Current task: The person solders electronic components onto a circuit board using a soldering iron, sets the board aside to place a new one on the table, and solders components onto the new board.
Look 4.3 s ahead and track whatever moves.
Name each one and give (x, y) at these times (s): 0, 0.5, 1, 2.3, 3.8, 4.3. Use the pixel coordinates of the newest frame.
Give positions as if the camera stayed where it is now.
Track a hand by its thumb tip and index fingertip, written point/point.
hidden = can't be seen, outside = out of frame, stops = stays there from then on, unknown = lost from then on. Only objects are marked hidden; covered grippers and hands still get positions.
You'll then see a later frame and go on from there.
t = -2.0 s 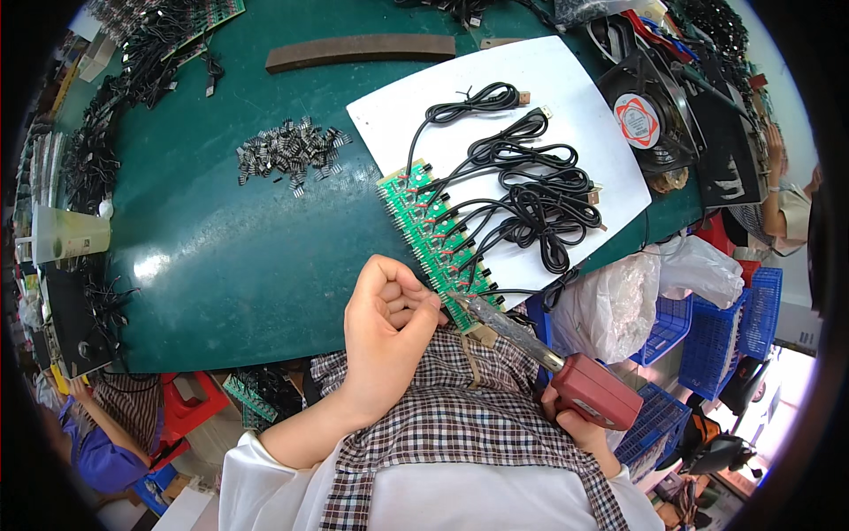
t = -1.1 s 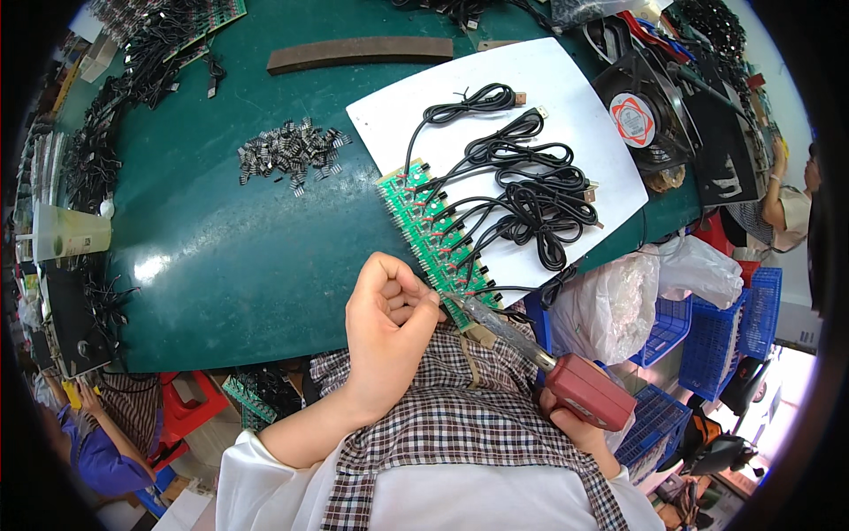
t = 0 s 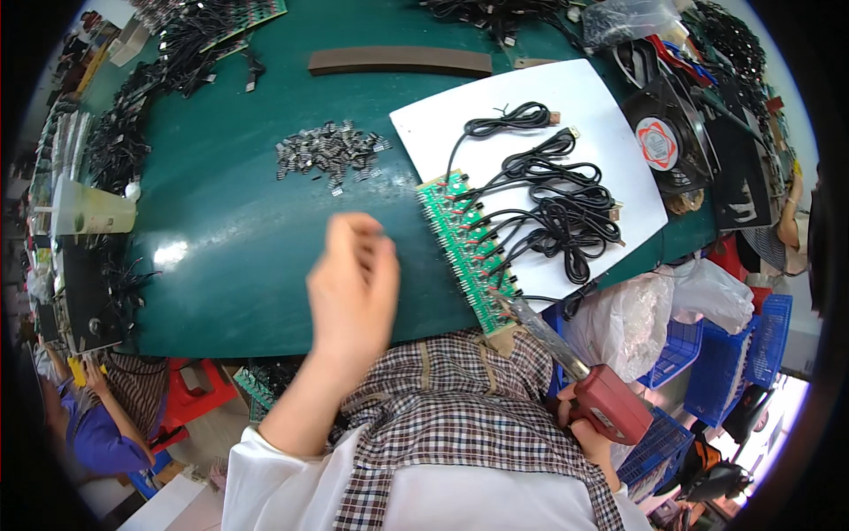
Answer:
small black pin connector: hidden hidden (336, 214) (472, 319) hidden hidden
left hand: (384, 253)/(374, 236) (326, 196)/(318, 187) (331, 227)/(326, 207) (465, 316)/(449, 280) (433, 300)/(422, 259) (320, 210)/(315, 201)

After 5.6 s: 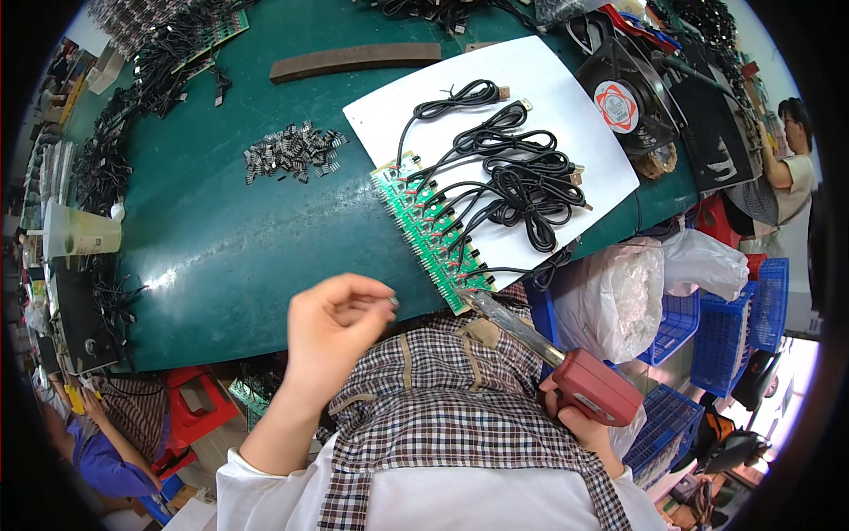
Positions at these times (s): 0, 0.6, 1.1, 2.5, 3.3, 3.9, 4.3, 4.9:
red soldering gun: (576, 372) (581, 376) (577, 375) (604, 382) (591, 388) (722, 289) (724, 288) (717, 322)
narrow green circuit board with black cables: (431, 231) (431, 231) (431, 231) (431, 231) (436, 230) (392, 255) (207, 403) hidden
small black pin connector: (394, 304) (451, 312) (451, 307) hidden hidden hidden hidden hidden
left hand: (384, 303)/(385, 290) (445, 312)/(426, 277) (446, 309)/(428, 273) (423, 289)/(407, 259) (425, 245)/(397, 213) (386, 259)/(363, 198) (213, 429)/(207, 374) outside
right hand: (551, 418)/(551, 370) (556, 421)/(558, 368) (554, 421)/(557, 366) (568, 425)/(563, 386) (551, 422)/(566, 388) (696, 291)/(705, 278) (704, 292)/(709, 279) (698, 324)/(703, 313)

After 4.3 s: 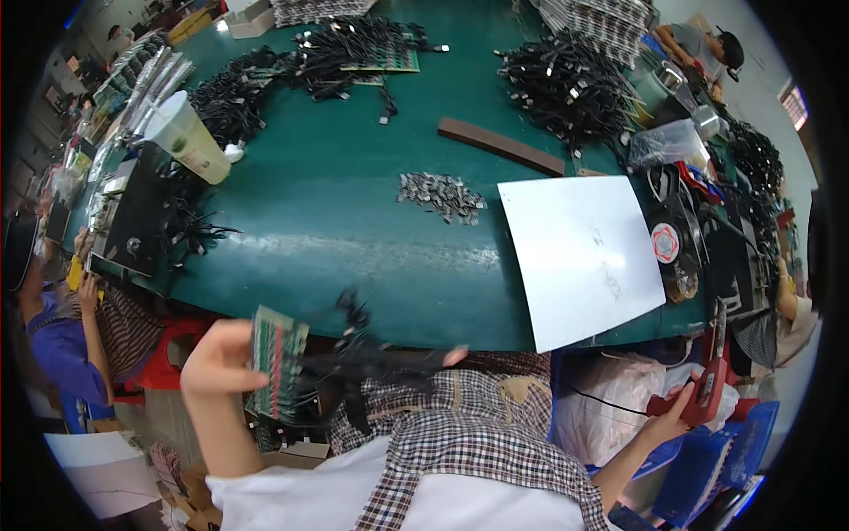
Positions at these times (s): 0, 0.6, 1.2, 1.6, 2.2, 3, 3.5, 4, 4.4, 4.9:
red soldering gun: (710, 382) (700, 419) (675, 426) (677, 422) (686, 442) hidden hidden hidden hidden (761, 430)
wide green circuit board with black cables: hidden (645, 94) (488, 5) (479, 51) (684, 97) (542, 295) (585, 249) (698, 206) (546, 283) (552, 297)
left hand: (270, 387)/(288, 336) (622, 132)/(628, 113) outside (470, 38)/(466, 31) (668, 76)/(668, 66) (507, 327)/(543, 325) (562, 266)/(592, 272) (711, 172)/(718, 176) (512, 299)/(538, 302) (506, 320)/(536, 326)
right hand: (694, 384)/(699, 376) (684, 419)/(689, 412) (661, 427)/(667, 423) (662, 420)/(671, 419) (671, 440)/(679, 438) unknown

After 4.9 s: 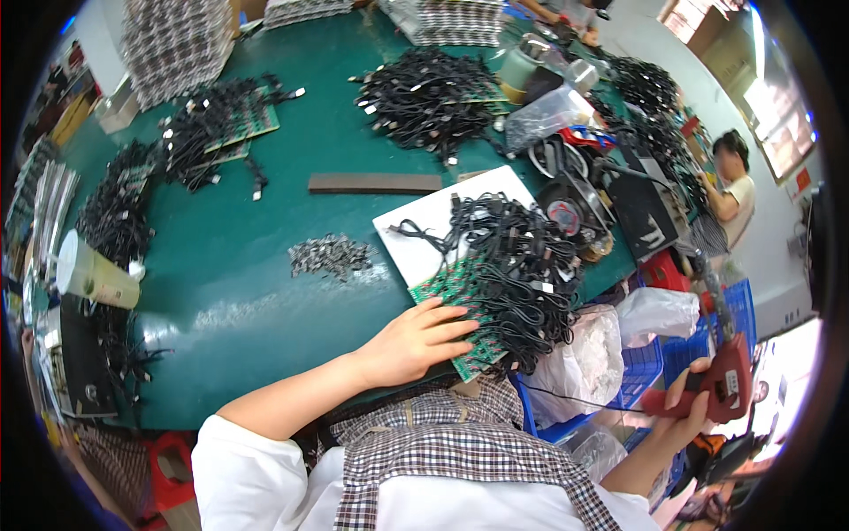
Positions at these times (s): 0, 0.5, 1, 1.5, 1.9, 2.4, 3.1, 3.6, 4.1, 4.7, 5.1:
red soldering gun: (727, 361) (629, 316) (607, 330) (575, 340) (556, 345) (534, 352) (534, 368) (533, 370) (532, 372) (533, 382) (538, 375)
small black pin connector: hidden hidden (372, 307) (386, 309) (398, 311) (415, 303) stops
left hand: (436, 347)/(465, 345) (396, 283)/(391, 272) (367, 311)/(360, 310) (363, 320)/(362, 312) (394, 316)/(396, 309) (409, 308)/(402, 290) (408, 309)/(401, 289) (408, 308)/(400, 289) (409, 308)/(399, 287) (405, 306)/(397, 285) (360, 289)/(354, 274)
right hand: (701, 392)/(709, 361) (619, 350)/(618, 314) (595, 365)/(591, 329) (564, 378)/(558, 339) (546, 383)/(540, 343) (523, 385)/(516, 348) (511, 405)/(510, 376) (503, 407)/(511, 375) (511, 407)/(514, 376) (508, 414)/(517, 382) (507, 418)/(510, 395)

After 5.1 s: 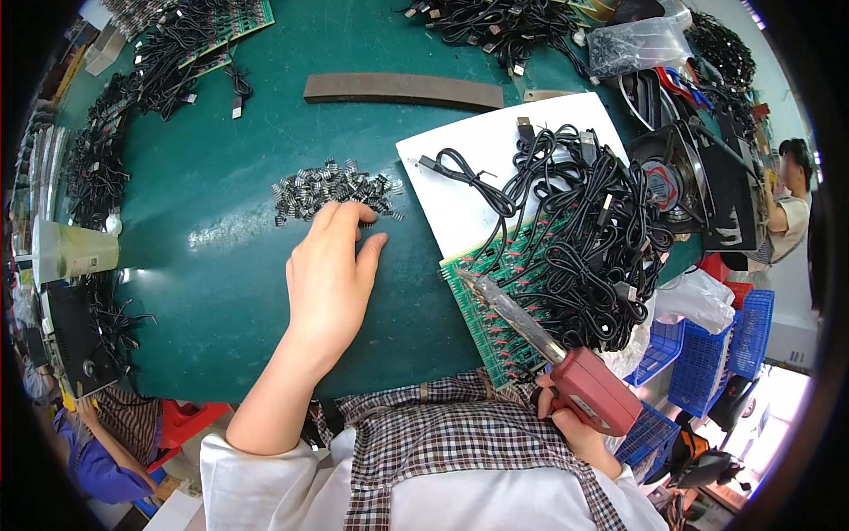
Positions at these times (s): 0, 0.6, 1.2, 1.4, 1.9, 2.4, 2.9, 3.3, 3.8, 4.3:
red soldering gun: (578, 373) (585, 370) (583, 376) (577, 377) (575, 378) (573, 382) (566, 386) (577, 388) (585, 384) (581, 381)
left hand: (371, 240)/(365, 219) (356, 243)/(358, 227) (442, 291)/(429, 264) (440, 291)/(429, 261) (440, 290)/(427, 267) (438, 289)/(425, 268) (439, 288)/(426, 268) (372, 263)/(361, 231) (332, 223)/(328, 217) (393, 288)/(400, 275)
right hand: (532, 416)/(542, 390) (539, 414)/(553, 372) (543, 417)/(555, 373) (538, 415)/(547, 382) (532, 412)/(542, 386) (528, 419)/(553, 374) (531, 425)/(554, 372) (537, 418)/(547, 395) (543, 425)/(549, 404) (541, 421)/(554, 386)

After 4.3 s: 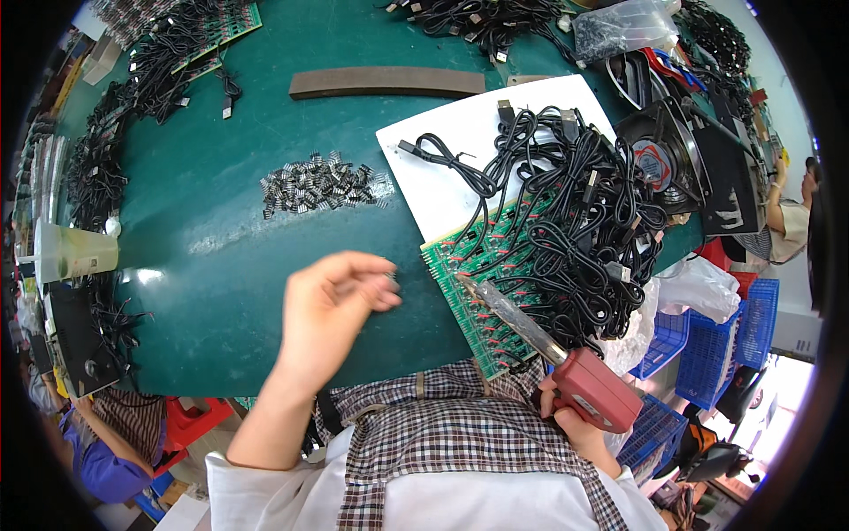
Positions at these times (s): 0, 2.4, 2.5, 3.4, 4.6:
right hand: (538, 414)/(551, 377) (526, 416)/(541, 382) (535, 420)/(548, 374) (534, 418)/(541, 396) (537, 417)/(545, 400)

